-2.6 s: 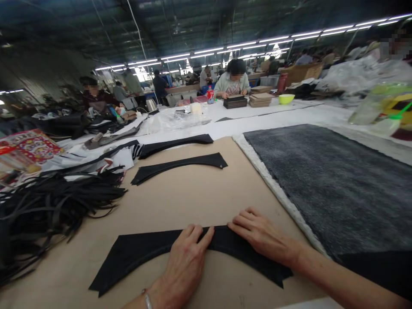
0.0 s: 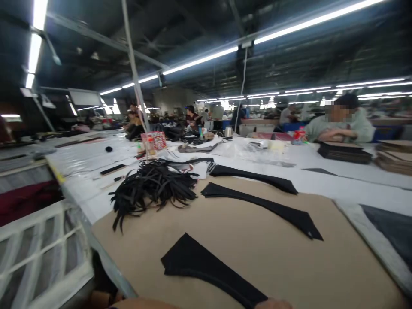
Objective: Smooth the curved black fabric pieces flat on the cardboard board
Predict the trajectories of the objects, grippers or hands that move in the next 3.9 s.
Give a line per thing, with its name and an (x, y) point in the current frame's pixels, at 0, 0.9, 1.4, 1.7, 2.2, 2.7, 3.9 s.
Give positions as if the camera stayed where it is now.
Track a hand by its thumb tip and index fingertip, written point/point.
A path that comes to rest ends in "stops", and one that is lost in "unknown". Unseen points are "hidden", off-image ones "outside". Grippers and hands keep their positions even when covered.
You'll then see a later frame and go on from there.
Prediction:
curved black fabric piece: hidden (259, 251) (255, 198) (256, 200) (241, 192) (255, 200) (255, 200)

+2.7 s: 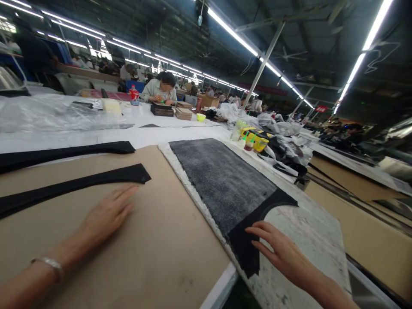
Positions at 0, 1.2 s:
left hand: (133, 203)/(138, 188) (245, 296)/(263, 289)
right hand: (255, 238)/(246, 231) (271, 263)/(260, 260)

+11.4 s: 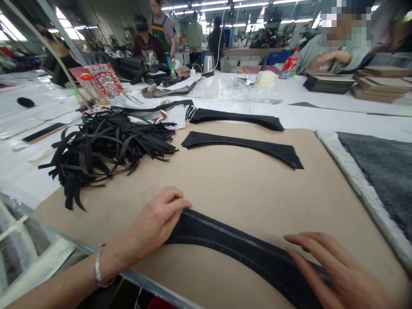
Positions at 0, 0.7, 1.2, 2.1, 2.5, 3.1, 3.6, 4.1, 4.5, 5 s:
curved black fabric piece: (241, 245) (220, 237) (220, 237) (222, 238) (221, 240) (214, 235) (237, 246) (235, 250) (236, 255) (236, 255)
left hand: (178, 204)/(189, 204) (202, 246)/(215, 240) (205, 246)/(217, 238) (207, 248)/(219, 238) (210, 242)/(221, 228) (174, 217)/(180, 208) (163, 208)/(168, 205) (170, 206)/(178, 205) (167, 210)/(175, 212) (165, 208)/(173, 212)

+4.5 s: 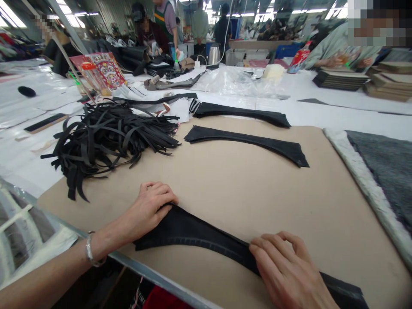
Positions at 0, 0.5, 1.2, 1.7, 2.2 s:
curved black fabric piece: (238, 250) (239, 250) (216, 232) stops
left hand: (169, 203)/(178, 206) (167, 202)/(175, 206) (168, 199)/(172, 203) (162, 199)/(168, 202) (163, 205)/(170, 200)
right hand: (264, 252)/(249, 252) (265, 251)/(251, 250) (189, 206)/(186, 209) (191, 209)/(182, 215) (193, 218)/(181, 216)

